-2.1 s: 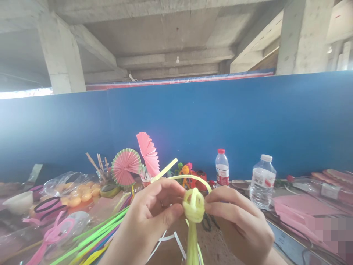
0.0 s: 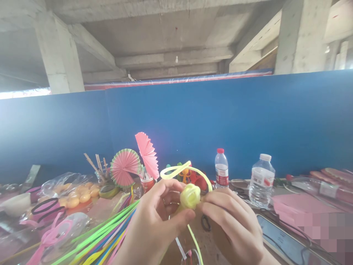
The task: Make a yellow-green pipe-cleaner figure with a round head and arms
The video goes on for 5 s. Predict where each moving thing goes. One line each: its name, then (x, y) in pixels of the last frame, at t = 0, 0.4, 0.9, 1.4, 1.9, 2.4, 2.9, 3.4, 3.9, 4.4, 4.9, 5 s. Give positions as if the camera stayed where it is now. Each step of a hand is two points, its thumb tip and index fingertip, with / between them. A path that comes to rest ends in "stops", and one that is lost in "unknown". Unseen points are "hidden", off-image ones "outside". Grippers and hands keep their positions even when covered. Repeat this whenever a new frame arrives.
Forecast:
yellow-green pipe-cleaner figure: (190, 197) (190, 197) (184, 195) (188, 200) (189, 201) (192, 205) (195, 211) (186, 190) (188, 190) (189, 191) stops
left hand: (195, 208)/(188, 193) (193, 202)/(187, 194) (184, 198)/(178, 192) (185, 206)/(180, 196) (186, 210)/(184, 197) (192, 213)/(188, 198) (196, 219)/(191, 203) (183, 190)/(184, 184) (183, 189)/(185, 185) (189, 189)/(186, 189) (191, 192)/(187, 190) (191, 194)/(188, 190)
right hand: (211, 215)/(198, 210) (212, 214)/(200, 212) (213, 193)/(214, 196) (212, 204)/(212, 195) (209, 195)/(209, 196) (208, 196)/(207, 195) (203, 202)/(204, 201) (200, 195)/(196, 193) (200, 193)/(193, 194) (198, 196)/(192, 193) (195, 198)/(193, 190) (195, 198)/(193, 189)

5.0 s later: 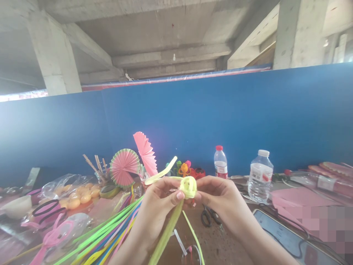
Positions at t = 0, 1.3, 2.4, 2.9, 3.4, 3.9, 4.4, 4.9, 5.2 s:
yellow-green pipe-cleaner figure: (188, 188) (186, 186) (190, 193) (189, 193) (187, 195) (183, 189) (184, 189) (181, 185) (181, 186)
left hand: (188, 192)/(185, 187) (190, 193)/(186, 188) (191, 204)/(181, 190) (190, 202)/(187, 186) (187, 201)/(187, 191) (179, 196)/(184, 184) (180, 197)/(185, 184) (179, 193)/(182, 182) (182, 189)/(180, 184)
right hand: (193, 195)/(190, 187) (194, 190)/(192, 188) (190, 199)/(185, 183) (194, 198)/(181, 183) (210, 181)/(197, 170) (192, 196)/(188, 191) (194, 197)/(185, 197) (191, 199)/(182, 193) (194, 196)/(191, 200)

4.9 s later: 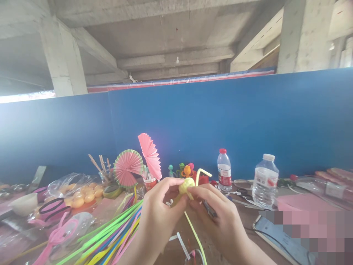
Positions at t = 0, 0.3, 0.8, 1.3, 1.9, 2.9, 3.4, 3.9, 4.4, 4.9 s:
yellow-green pipe-cleaner figure: (187, 187) (186, 188) (189, 191) (189, 190) (188, 191) (191, 201) (195, 202) (187, 190) stops
left hand: (184, 195)/(187, 184) (188, 191)/(186, 186) (186, 190)/(188, 185) (197, 201)/(191, 183) (193, 195)/(194, 183) (194, 206)/(195, 194) (198, 210)/(206, 199) (182, 196)/(193, 183) (190, 191)/(180, 175) (190, 191)/(185, 182)
right hand: (196, 201)/(188, 195) (200, 199)/(197, 202) (198, 193)/(198, 198) (197, 197)/(197, 200) (196, 198)/(195, 204) (202, 197)/(202, 204) (211, 185)/(204, 189) (194, 199)/(196, 205) (198, 195)/(196, 199) (196, 194)/(196, 198)

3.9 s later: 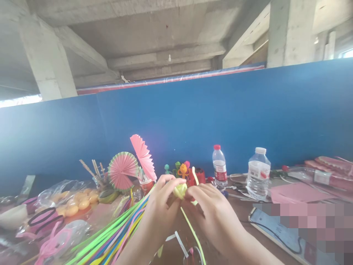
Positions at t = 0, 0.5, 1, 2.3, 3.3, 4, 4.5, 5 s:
yellow-green pipe-cleaner figure: (181, 191) (180, 187) (181, 189) (191, 202) (185, 197) (185, 198) (179, 190) (180, 191)
left hand: (176, 196)/(186, 183) (183, 191)/(173, 176) (183, 191)/(178, 182) (188, 208)/(197, 200) (190, 201)/(187, 192) (182, 202)/(189, 191) (178, 196)/(180, 180) (181, 198)/(183, 182)
right hand: (188, 198)/(189, 205) (191, 194)/(190, 199) (190, 194)/(190, 198) (196, 187)/(190, 187) (193, 207)/(186, 185) (189, 238)/(191, 217) (192, 204)/(196, 219) (188, 198)/(196, 218)

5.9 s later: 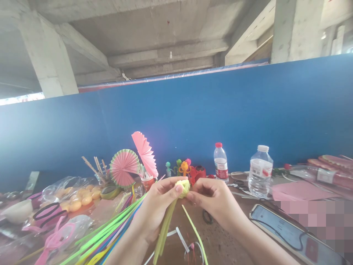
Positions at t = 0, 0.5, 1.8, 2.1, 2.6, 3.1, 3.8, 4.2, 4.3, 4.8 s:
yellow-green pipe-cleaner figure: (183, 189) (184, 187) (189, 197) (188, 194) (187, 192) (182, 194) (185, 194) (180, 189) stops
left hand: (184, 185)/(188, 177) (182, 181)/(188, 179) (192, 204)/(196, 189) (189, 201)/(194, 190) (184, 198)/(191, 186) (187, 197)/(186, 191) (191, 199)/(193, 187) (180, 193)/(183, 179) (179, 191)/(182, 179) (182, 192)/(184, 176)
right hand: (187, 193)/(195, 202) (191, 188)/(195, 188) (189, 199)/(187, 190) (191, 189)/(194, 187) (192, 185)/(193, 186) (190, 190)/(182, 186) (196, 193)/(182, 187) (186, 199)/(180, 186) (189, 196)/(180, 186) (191, 189)/(184, 189)

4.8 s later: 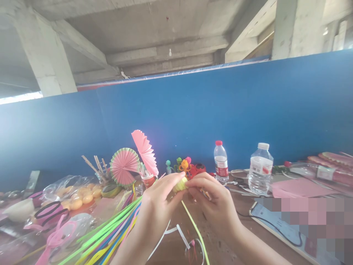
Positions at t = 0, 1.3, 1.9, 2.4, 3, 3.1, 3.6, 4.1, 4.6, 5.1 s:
left hand: (183, 190)/(184, 175) (187, 187)/(187, 179) (188, 191)/(189, 180) (186, 191)/(184, 179) (187, 191)/(187, 184) (187, 191)/(188, 184) (188, 189)/(190, 185) (187, 193)/(184, 184) (182, 190)/(181, 174) (180, 195)/(178, 183)
right hand: (192, 187)/(185, 187) (194, 188)/(189, 194) (193, 188)/(191, 178) (189, 189)/(188, 170) (188, 193)/(184, 177) (187, 194)/(182, 179) (190, 191)/(184, 188) (191, 192)/(183, 181) (191, 187)/(186, 178) (190, 191)/(182, 184)

